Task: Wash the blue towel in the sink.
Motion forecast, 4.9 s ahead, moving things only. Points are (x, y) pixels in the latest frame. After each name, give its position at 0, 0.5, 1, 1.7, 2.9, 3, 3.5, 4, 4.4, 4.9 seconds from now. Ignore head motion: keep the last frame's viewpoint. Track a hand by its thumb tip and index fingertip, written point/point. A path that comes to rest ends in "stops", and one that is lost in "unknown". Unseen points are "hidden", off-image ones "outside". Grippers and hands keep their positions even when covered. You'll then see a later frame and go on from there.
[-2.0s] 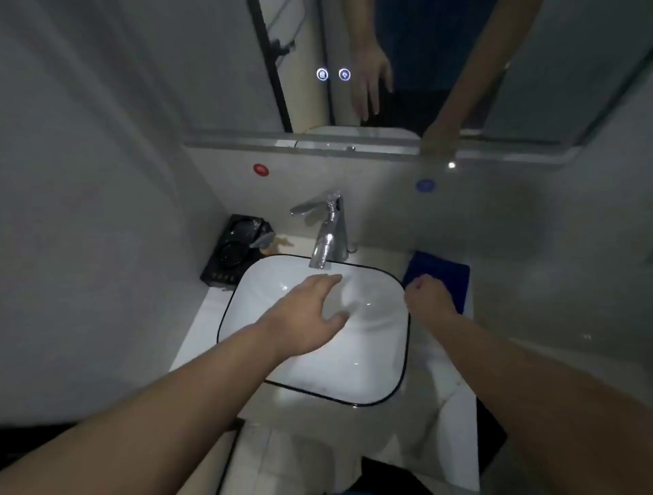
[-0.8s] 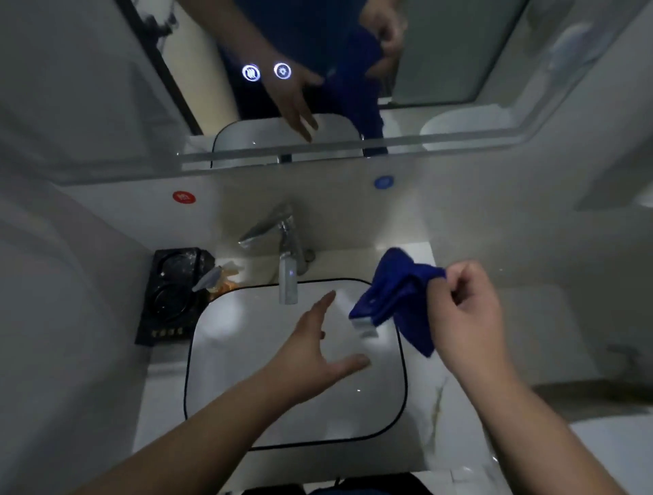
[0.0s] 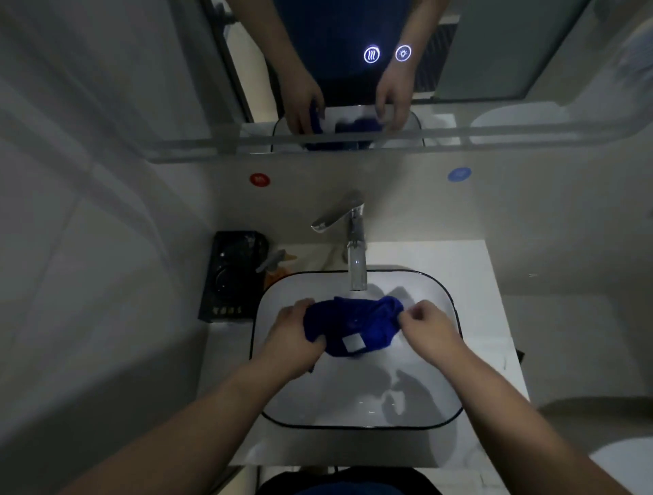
blue towel: (352, 322) (341, 319) (341, 319) (374, 328) (360, 321) (363, 317) (343, 315) (351, 311) (361, 329) (349, 315)
left hand: (322, 339)/(321, 317) (324, 229)/(330, 236) (314, 249)/(325, 254) (367, 301)/(357, 320) (366, 285)/(361, 289) (365, 283)/(365, 286) (342, 295)/(350, 300) (350, 311)/(349, 305) (367, 299)/(363, 309) (345, 318)/(332, 308)
right hand: (403, 316)/(406, 322) (446, 332)/(449, 336) (432, 329)/(450, 320) (426, 331)/(457, 320) (356, 282)/(340, 301) (358, 278)/(335, 307) (350, 300)/(342, 307) (362, 292)/(356, 292) (368, 287)/(361, 300) (360, 300)/(362, 300)

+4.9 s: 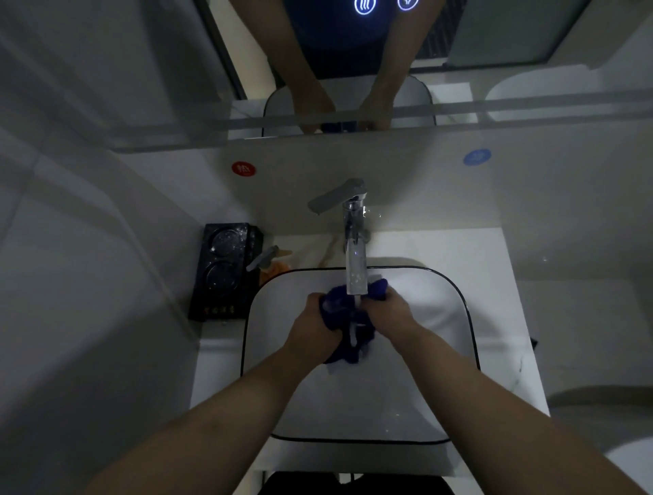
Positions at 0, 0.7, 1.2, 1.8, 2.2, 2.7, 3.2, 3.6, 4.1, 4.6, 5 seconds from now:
blue towel: (349, 318) (351, 322) (345, 321) (349, 339) (374, 336) (383, 354) (349, 380) (363, 383) (363, 365) (343, 362) (365, 380)
left hand: (345, 320)/(331, 309) (306, 291)/(313, 286) (311, 191)/(314, 202) (340, 371)/(331, 323) (378, 367)/(363, 330) (364, 333)/(377, 348) (377, 367)/(377, 374) (393, 407)/(381, 389) (359, 376)/(352, 353) (358, 367)/(352, 357) (384, 400)/(370, 392)
right hand: (360, 302)/(363, 302) (395, 321)/(396, 312) (395, 332)/(403, 315) (367, 346)/(370, 350) (387, 320)/(373, 309) (422, 302)/(412, 290) (414, 378)/(376, 341) (386, 372)/(348, 310) (377, 372)/(381, 362) (364, 365)/(347, 301) (387, 382)/(370, 344)

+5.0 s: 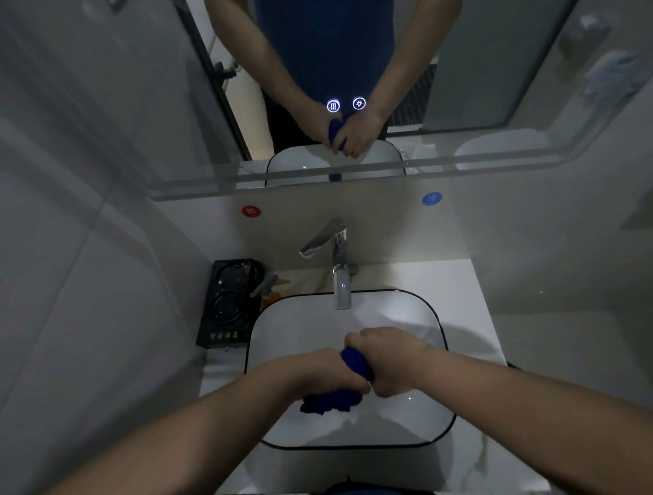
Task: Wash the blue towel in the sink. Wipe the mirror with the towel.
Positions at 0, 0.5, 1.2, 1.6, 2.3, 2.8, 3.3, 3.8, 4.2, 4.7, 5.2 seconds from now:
blue towel: (349, 373) (360, 362) (352, 374) (357, 356) (353, 349) (369, 326) (368, 342) (370, 342) (360, 346) (365, 349) (323, 338)
left hand: (366, 391)/(355, 389) (353, 371)/(352, 346) (366, 397)/(357, 390) (363, 373)/(357, 357) (384, 361)/(388, 364) (363, 359)/(353, 353) (385, 367)/(381, 370) (392, 356)/(401, 367) (378, 370)/(369, 359) (378, 374)/(357, 346) (332, 327)/(337, 314)
right hand: (370, 380)/(355, 349) (375, 384)/(366, 370) (375, 369)/(358, 346) (379, 363)/(368, 355) (342, 305)/(328, 295) (359, 320)/(354, 318) (387, 287)/(354, 307) (349, 284)/(335, 290) (356, 316)/(350, 320) (368, 317)/(364, 325) (342, 307)/(339, 320)

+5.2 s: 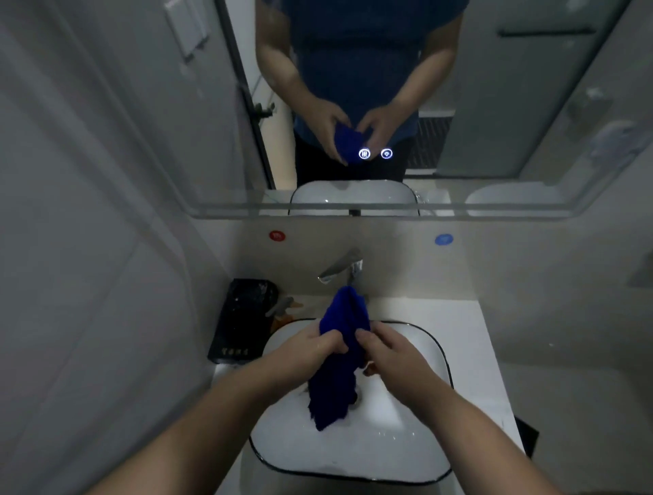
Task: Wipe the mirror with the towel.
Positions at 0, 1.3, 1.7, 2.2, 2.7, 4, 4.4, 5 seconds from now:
blue towel: (339, 357) (373, 334) (408, 319) (449, 363) (401, 337) outside outside outside
left hand: (349, 346)/(353, 336) (344, 300)/(351, 306) (363, 276)/(376, 289) (404, 262)/(417, 282) (402, 205)/(418, 235) unknown
right hand: (359, 330)/(353, 343) (421, 298)/(426, 321) (457, 291)/(464, 321) (482, 275)/(484, 285) (400, 369)/(389, 324) unknown

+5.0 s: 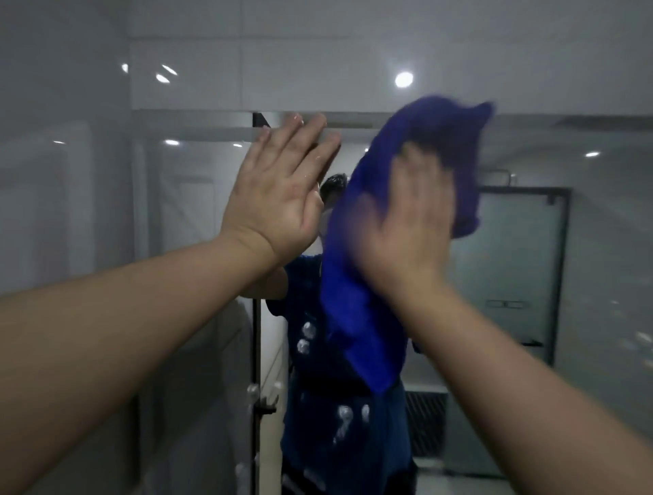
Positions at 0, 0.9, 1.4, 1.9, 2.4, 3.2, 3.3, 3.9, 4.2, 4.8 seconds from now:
blue towel: (393, 219) hidden hidden hidden (539, 327) (622, 272) (626, 219) outside outside outside

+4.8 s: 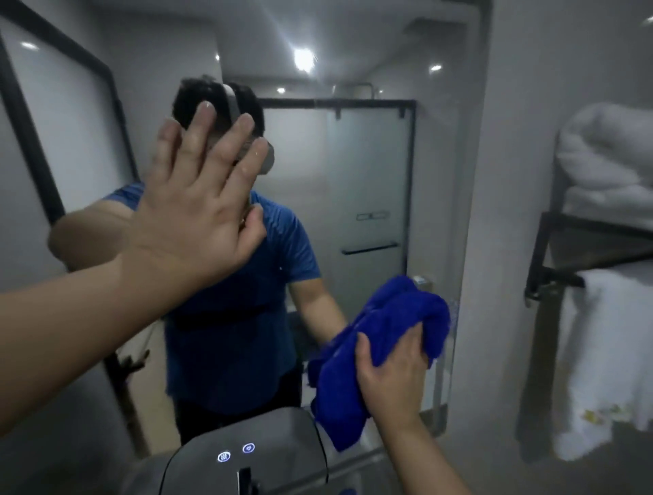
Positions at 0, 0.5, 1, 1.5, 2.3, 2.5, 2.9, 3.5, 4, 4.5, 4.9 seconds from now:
blue towel: (375, 349) (346, 154) (396, 364) (316, 229) (413, 277) (372, 194) (316, 389) (329, 272) (413, 333) (263, 66) (365, 52)
left hand: (254, 198)/(248, 130) (252, 198)/(248, 131) (249, 201)/(247, 133) (258, 205)/(248, 136) (251, 217)/(267, 155) (253, 216)/(268, 154) (247, 216)/(266, 151) (248, 215)/(267, 154) (246, 218)/(266, 155) (246, 229)/(265, 165) (86, 136)/(118, 76)
right hand: (356, 329)/(397, 304) (312, 129)/(361, 92) (421, 328)/(436, 344) (281, 211)/(318, 185) (445, 240)/(455, 253) (359, 168)/(402, 160) (293, 411)/(308, 365) (305, 270)/(333, 250) (396, 328)/(410, 303) (215, 23)/outside outside

